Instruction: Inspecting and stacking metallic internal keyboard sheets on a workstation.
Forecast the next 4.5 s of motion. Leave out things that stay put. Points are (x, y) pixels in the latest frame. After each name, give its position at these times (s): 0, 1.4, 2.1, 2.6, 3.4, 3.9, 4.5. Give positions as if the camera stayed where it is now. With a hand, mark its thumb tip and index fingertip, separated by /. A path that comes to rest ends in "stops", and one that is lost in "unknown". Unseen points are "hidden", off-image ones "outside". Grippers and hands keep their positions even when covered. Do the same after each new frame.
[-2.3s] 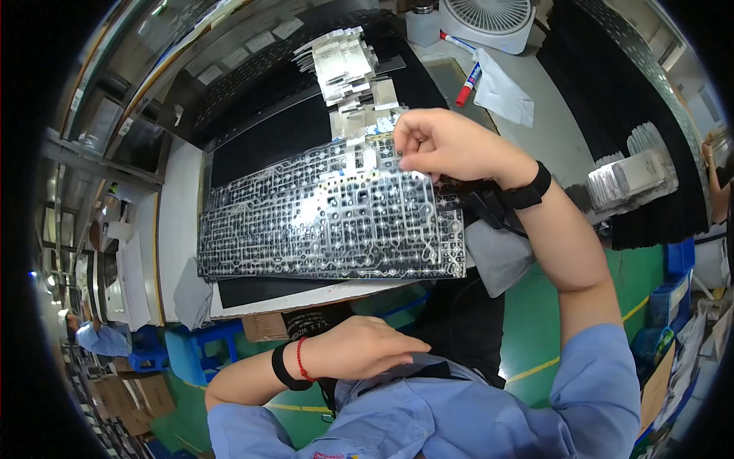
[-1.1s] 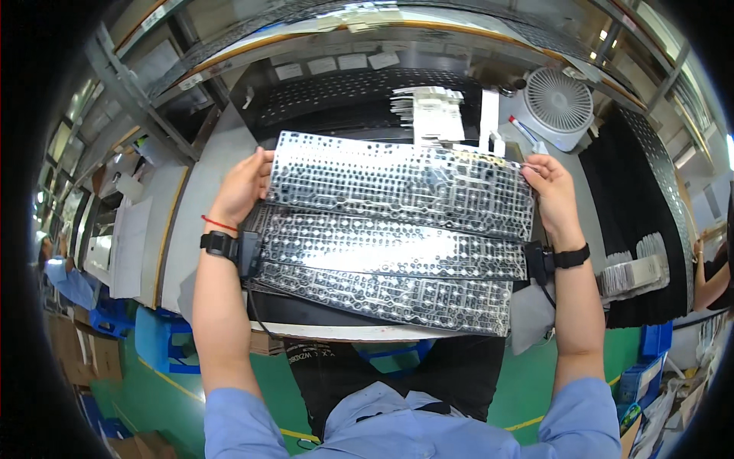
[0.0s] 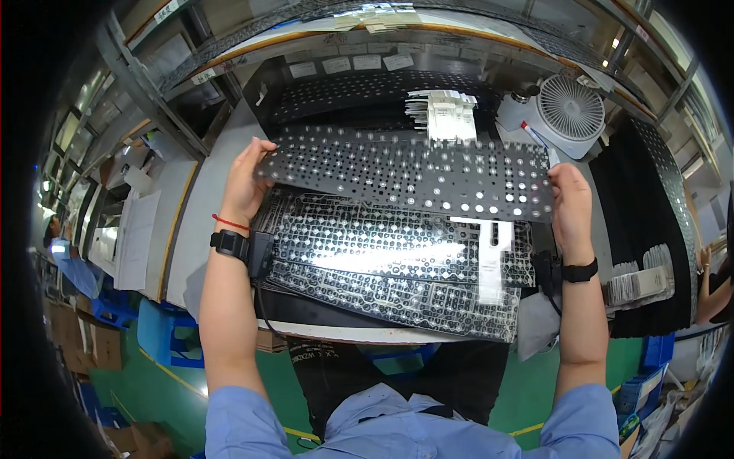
metallic keyboard membrane sheet: (407, 170) (370, 91) stops
metallic keyboard membrane sheet: (396, 239) (408, 216) (400, 172) (398, 200) (404, 183) (397, 167) (409, 167)
left hand: (262, 141)/(272, 141) (268, 145)/(281, 142) (271, 151)/(278, 152) (309, 192)/(311, 157) (223, 142)/(230, 139) (207, 144)/(221, 134) (269, 151)/(279, 155)
right hand: (556, 169)/(550, 168) (516, 199)/(514, 198) (530, 180)/(523, 179) (522, 187)/(515, 183) (531, 180)/(523, 177) (535, 176)/(527, 173) (543, 169)/(530, 171)

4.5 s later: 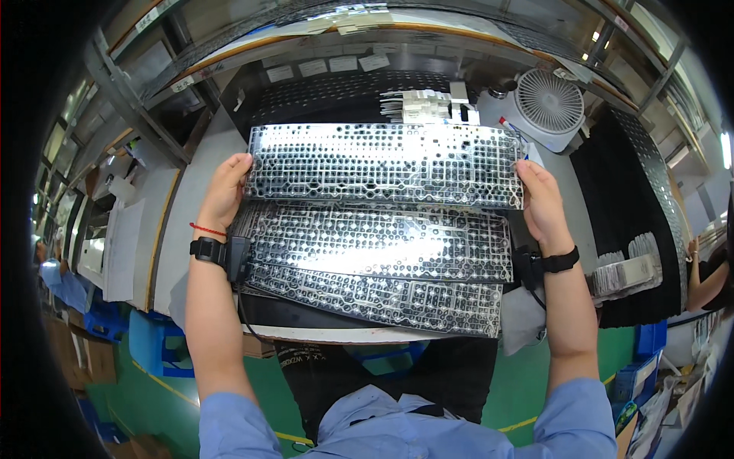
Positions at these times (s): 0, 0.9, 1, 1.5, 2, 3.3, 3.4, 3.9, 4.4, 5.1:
metallic keyboard membrane sheet: (385, 165) (385, 162) (382, 161) (384, 157) (345, 90) (345, 90) (345, 90) (345, 90) (345, 90) hidden
metallic keyboard membrane sheet: (378, 242) (378, 242) (378, 242) (378, 242) (378, 242) (380, 166) (380, 164) (382, 153) (382, 161) (346, 90)
left hand: (248, 155)/(258, 159) (247, 155)/(254, 143) (246, 155)/(255, 145) (248, 154)/(260, 153) (228, 146)/(237, 139) (247, 154)/(256, 157) (246, 153)/(255, 156) (236, 154)/(245, 160) (246, 153)/(253, 149) (227, 147)/(232, 138)
right hand: (522, 162)/(508, 165) (518, 166)/(515, 159) (514, 167)/(513, 159) (518, 164)/(515, 157) (492, 197)/(491, 184) (514, 167)/(506, 174) (514, 166)/(508, 176) (524, 162)/(516, 174) (512, 171)/(518, 145) (491, 199)/(490, 180)

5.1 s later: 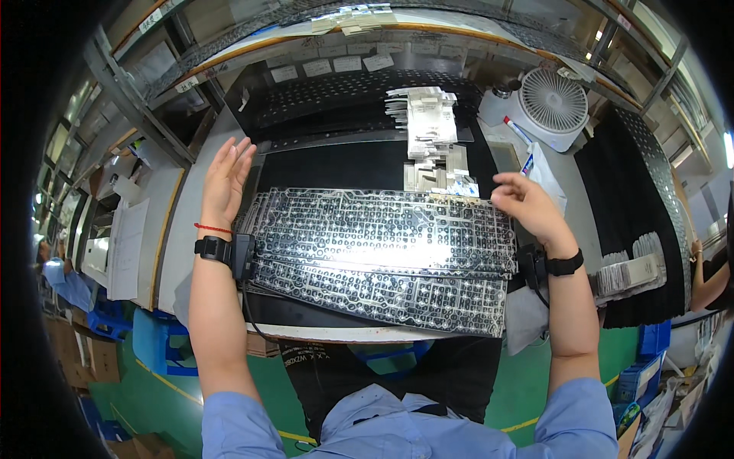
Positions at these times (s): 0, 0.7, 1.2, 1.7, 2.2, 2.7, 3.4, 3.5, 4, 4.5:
metallic keyboard membrane sheet: (382, 229) (385, 198) (382, 158) (383, 160) (384, 158) (387, 156) (391, 193) (389, 204) (388, 220) (388, 220)
left hand: (232, 147)/(236, 138) (256, 157)/(270, 155) (251, 153)/(260, 156) (250, 153)/(259, 156) (250, 153)/(259, 156) (250, 154)/(259, 154) (353, 246)/(352, 190) (351, 263)/(349, 207) (360, 283)/(357, 233) (358, 279)/(358, 236)
right hand: (495, 198)/(494, 180) (499, 188)/(497, 181) (516, 168)/(508, 175) (517, 167)/(509, 175) (518, 166)/(511, 175) (518, 169)/(510, 163) (510, 180)/(500, 169) (506, 180)/(497, 174) stops

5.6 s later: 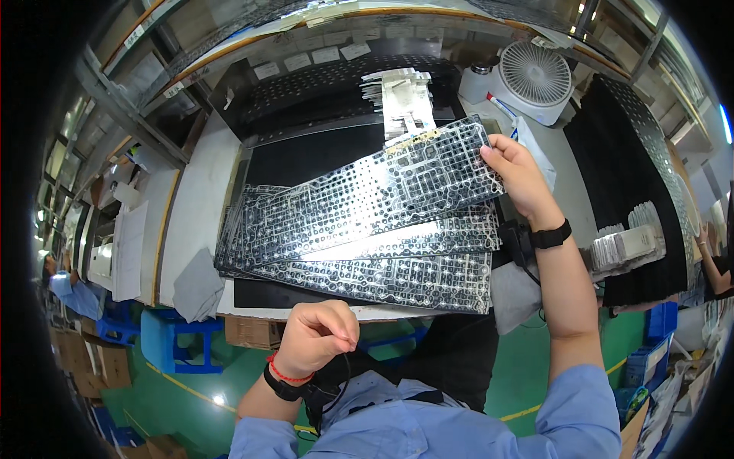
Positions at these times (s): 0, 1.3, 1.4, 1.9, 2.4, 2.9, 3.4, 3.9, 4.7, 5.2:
metallic keyboard membrane sheet: (362, 197) (365, 199) (364, 201) (362, 221) (366, 217) (364, 228) (365, 227) (365, 241) (387, 208) (385, 153)
left hand: (344, 347)/(339, 339) (378, 392)/(386, 384) (385, 389)/(387, 382) (389, 269)/(391, 242) (428, 371)/(440, 363) (409, 281)/(416, 240) (434, 379)/(450, 369) (407, 285)/(423, 267) (299, 242)/(299, 236) (248, 151)/(258, 158)
right hand: (482, 148)/(474, 150) (482, 149)/(470, 146) (479, 152)/(468, 143) (466, 199)/(449, 148) (464, 199)/(448, 147) (459, 206)/(442, 153) (460, 203)/(443, 150) (458, 212)/(436, 156) (487, 147)/(478, 126) (513, 132)/(507, 125)

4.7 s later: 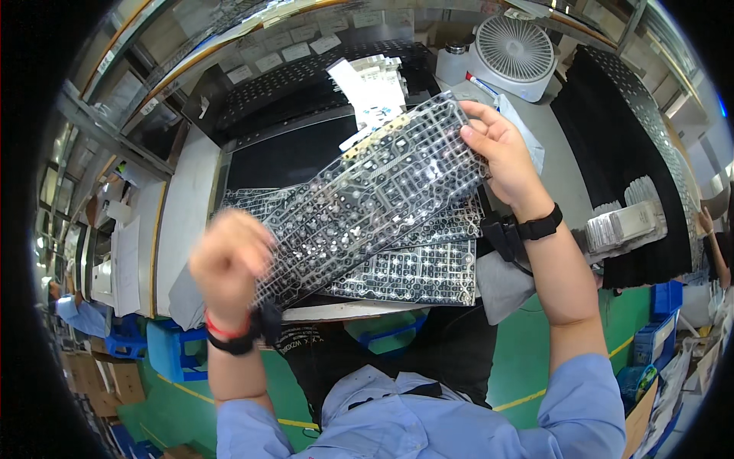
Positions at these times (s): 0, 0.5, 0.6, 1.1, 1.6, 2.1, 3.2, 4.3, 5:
metallic keyboard membrane sheet: (365, 201) (363, 145) (364, 147) (349, 119) (351, 126) (300, 74) stops
metallic keyboard membrane sheet: (353, 220) (353, 220) (353, 220) (353, 220) (353, 220) (353, 220) (355, 166) (343, 140) (345, 143)
left hand: (265, 246)/(265, 240) (223, 157)/(234, 163) (223, 161)/(231, 169) (195, 156)/(205, 158) (213, 157)/(221, 160) (195, 152)/(206, 148) (224, 160)/(238, 163) (211, 156)/(224, 156) (212, 158)/(223, 156)
right hand: (462, 128)/(451, 107) (491, 109)/(485, 103) (492, 109)/(486, 106) (497, 108)/(488, 111) (484, 123)/(485, 104) (489, 111)/(484, 99) (480, 119)/(473, 125) (480, 116)/(466, 118) (478, 118)/(466, 114)

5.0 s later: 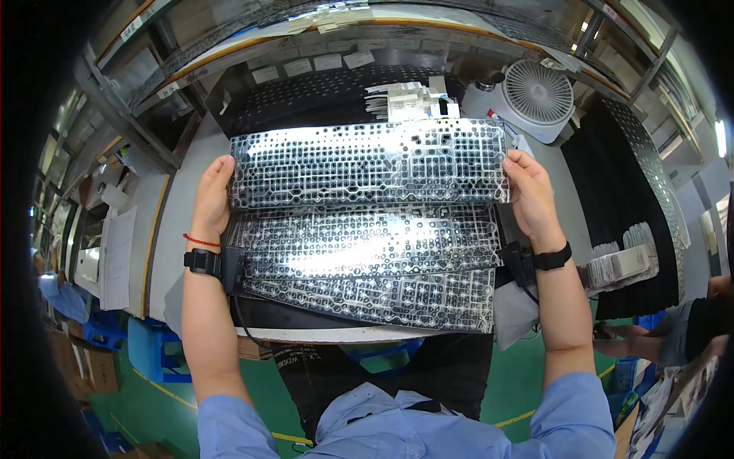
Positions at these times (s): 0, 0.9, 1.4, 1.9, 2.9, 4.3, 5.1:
metallic keyboard membrane sheet: (369, 164) (353, 235) (359, 234) (363, 234) (362, 234) (386, 176) (371, 165)
left hand: (231, 159)/(243, 159) (416, 269)/(434, 212) (425, 282)/(437, 214) (398, 293)/(421, 269) (406, 295)/(419, 271) (235, 156)/(253, 163) (237, 156)/(248, 160)
right hand: (507, 160)/(495, 154) (466, 230)/(445, 177) (470, 226)/(448, 174) (475, 220)/(455, 171) (476, 211)/(455, 167) (504, 162)/(506, 136) (515, 151)/(505, 157)

